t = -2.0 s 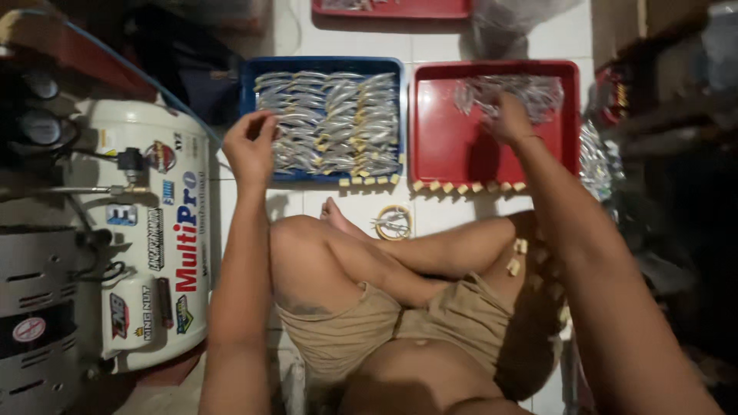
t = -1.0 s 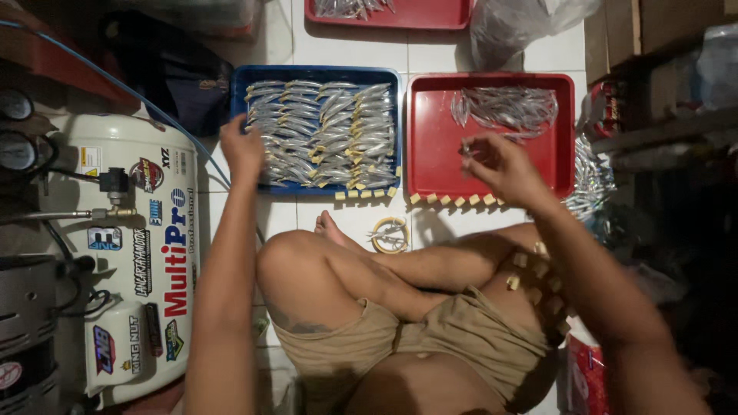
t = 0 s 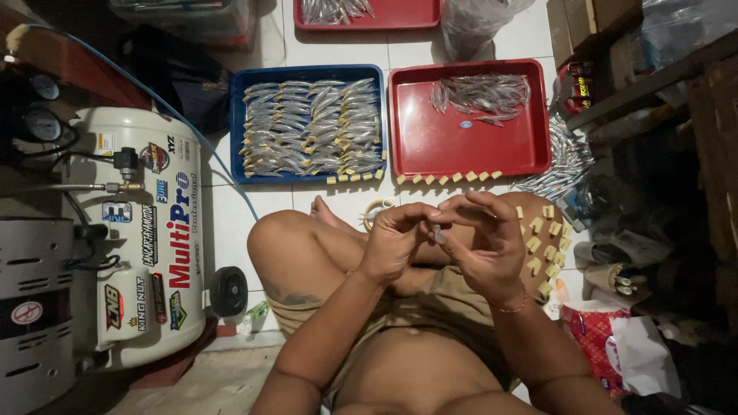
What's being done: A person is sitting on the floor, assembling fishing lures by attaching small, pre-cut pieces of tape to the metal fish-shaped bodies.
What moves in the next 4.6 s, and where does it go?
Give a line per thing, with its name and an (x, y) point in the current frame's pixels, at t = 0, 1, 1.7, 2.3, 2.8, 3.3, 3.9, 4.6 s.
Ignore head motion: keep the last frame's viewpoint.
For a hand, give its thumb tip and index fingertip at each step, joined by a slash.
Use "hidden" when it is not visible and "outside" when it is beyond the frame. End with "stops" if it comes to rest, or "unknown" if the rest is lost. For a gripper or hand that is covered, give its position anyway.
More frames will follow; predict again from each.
silver fish-shaped lure: (437, 232) (417, 211) (414, 207) (431, 214) (427, 209) (435, 229) (433, 236) (429, 240)
small yellow tape piece: hidden hidden hidden (444, 222) (453, 210) (446, 198) (442, 205) (443, 215)
left hand: (432, 222)/(435, 215) (414, 220)/(420, 212) (415, 220)/(417, 210) (432, 225)/(433, 209) (431, 218)/(432, 201) (428, 220)/(445, 221) (430, 221)/(444, 224) (432, 223)/(441, 226)
right hand: (433, 235)/(471, 189) (510, 181)/(528, 166) (555, 214)/(543, 197) (452, 225)/(462, 187) (460, 221)/(453, 204) (453, 200)/(455, 189) (438, 201)/(442, 192) (446, 213)/(455, 175)

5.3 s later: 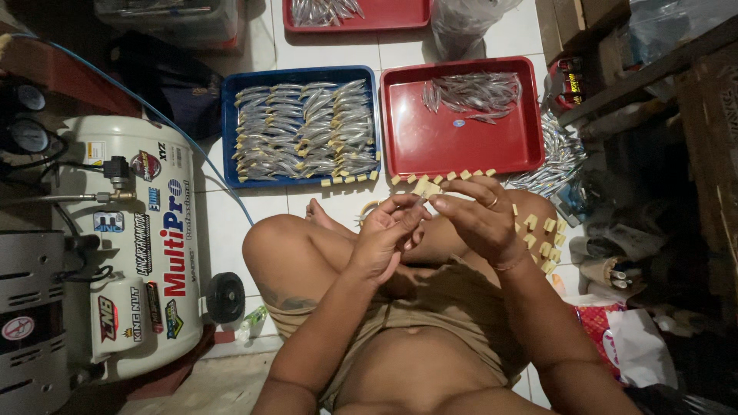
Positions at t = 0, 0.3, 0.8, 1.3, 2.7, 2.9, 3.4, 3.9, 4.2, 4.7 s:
silver fish-shaped lure: (413, 210) (416, 211) (420, 213) (425, 218) (422, 213) (422, 213) (426, 213) (423, 216) (420, 232) (416, 229)
small yellow tape piece: (426, 189) (426, 190) (431, 192) (436, 201) (435, 195) (435, 195) (437, 200) (433, 190) (430, 205) (435, 201)
left hand: (418, 210)/(420, 199) (427, 218)/(421, 208) (431, 217)/(427, 208) (433, 223)/(431, 214) (427, 214)/(425, 204) (426, 216)/(425, 209) (431, 219)/(428, 212) (417, 210)/(424, 209) (416, 210)/(429, 222) (415, 210)/(432, 221)
right hand: (441, 204)/(431, 208) (435, 196)/(439, 192) (452, 178)/(485, 157) (437, 200)/(450, 168) (438, 199)/(471, 188) (435, 200)/(467, 185) (438, 188)/(461, 170) (429, 199)/(456, 161) (430, 203)/(457, 167) (435, 190)/(436, 153)

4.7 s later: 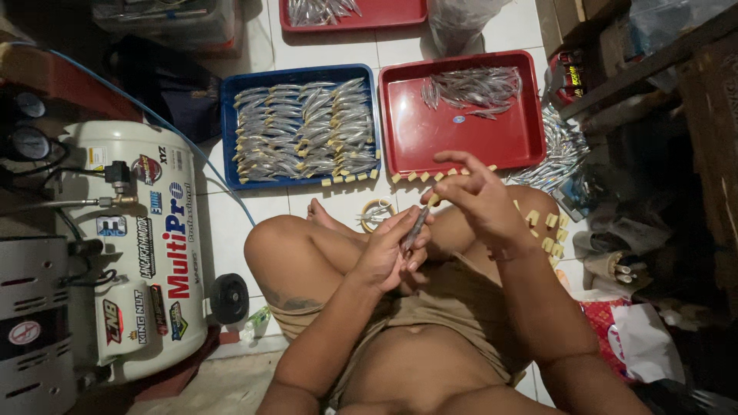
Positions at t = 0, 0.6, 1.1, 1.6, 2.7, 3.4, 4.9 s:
silver fish-shaped lure: (415, 228) (417, 221) (408, 220) (402, 188) (252, 134) hidden hidden
silver fish-shaped lure: hidden hidden hidden hidden hidden (439, 196) (407, 194)
small yellow tape piece: (434, 199) (424, 190) (405, 202) hidden (239, 133) hidden hidden
left hand: (414, 209)/(431, 219) (412, 203)/(426, 208) (400, 197)/(408, 193) (397, 181)/(392, 172) (231, 125)/(228, 121) (434, 193)/(433, 176) (407, 202)/(406, 193)
right hand: (433, 189)/(434, 151) (450, 180)/(466, 154) (415, 227)/(427, 200) (411, 202)/(421, 165) (476, 122)/(490, 120) (438, 200)/(461, 182) (507, 174)/(531, 157)

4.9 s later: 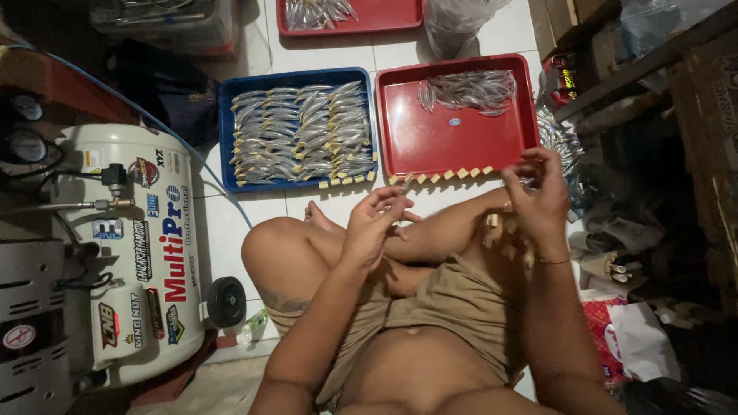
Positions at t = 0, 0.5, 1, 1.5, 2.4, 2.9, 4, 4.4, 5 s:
silver fish-shaped lure: (402, 191) (398, 202) (417, 216) (410, 215) (417, 230) (416, 231) (405, 205) stops
small yellow tape piece: hidden hidden (424, 211) (411, 191) (429, 202) (424, 201) (414, 187) stops
left hand: (402, 199)/(401, 191) (393, 197)/(400, 190) (414, 210)/(416, 199) (404, 204)/(411, 197) (412, 217)/(425, 218) (413, 216)/(422, 218) (407, 204)/(410, 196) (411, 208)/(408, 200) (416, 211)/(412, 203)
right hand: (501, 171)/(525, 154) (506, 204)/(513, 184) (427, 218)/(434, 185) (428, 207)/(422, 205) (425, 197)/(426, 190) (421, 197)/(422, 191) (423, 206)/(421, 204) (424, 197)/(424, 193) (429, 186)/(469, 160)

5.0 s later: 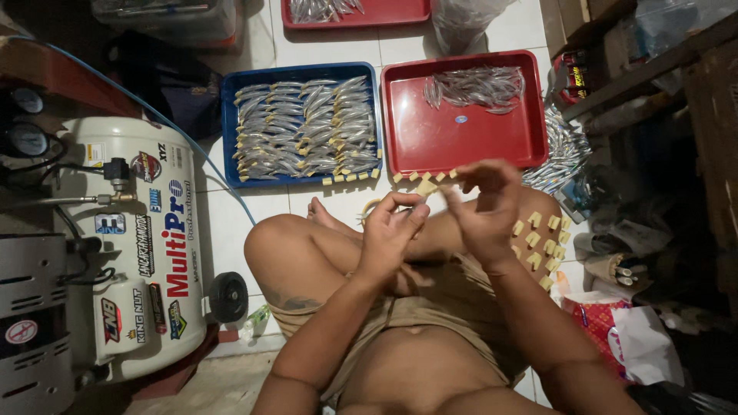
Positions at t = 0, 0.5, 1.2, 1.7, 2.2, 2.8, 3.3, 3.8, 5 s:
silver fish-shaped lure: (413, 209) (425, 215) (414, 209) (414, 208) (412, 205) (422, 206) (420, 222) (412, 227) (409, 218)
small yellow tape piece: (426, 187) (433, 197) (428, 192) (429, 190) (427, 191) (434, 195) (426, 197) (431, 198) (407, 200)
left hand: (423, 211)/(418, 203) (432, 220)/(430, 215) (414, 207)/(416, 199) (426, 209)/(418, 199) (419, 211)/(417, 201) (429, 217)/(426, 208) (414, 206)/(423, 213) (412, 206)/(428, 214) (408, 192)/(414, 184)
right hand: (437, 187)/(479, 161) (435, 200)/(451, 167) (424, 204)/(454, 166) (429, 195)/(453, 171) (428, 200)/(455, 173) (432, 179)/(452, 155) (427, 199)/(453, 155) (436, 182)/(437, 147) (409, 227)/(423, 207)

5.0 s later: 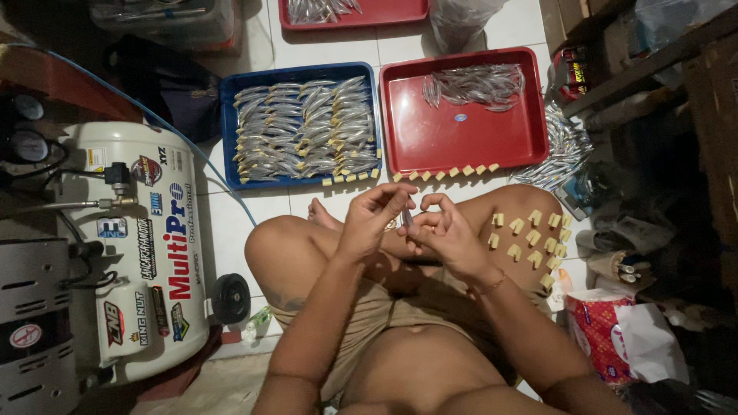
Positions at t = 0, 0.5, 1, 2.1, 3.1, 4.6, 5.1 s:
silver fish-shaped lure: (407, 219) (407, 198) (252, 130) hidden hidden hidden hidden
silver fish-shaped lure: hidden hidden hidden (406, 175) (435, 217) hidden hidden
small yellow tape piece: (405, 201) (307, 157) (239, 127) hidden hidden hidden hidden
left hand: (406, 193)/(412, 185) (393, 196)/(397, 190) (243, 135)/(241, 131) (422, 186)/(423, 164) (429, 214)/(444, 205) (469, 321)/(557, 295) unknown
right hand: (407, 227)/(422, 207) (417, 213)/(430, 180) (498, 128)/(502, 104) (421, 176)/(414, 168) (434, 212)/(444, 205) (491, 118)/(487, 114) (502, 155)/(500, 150)

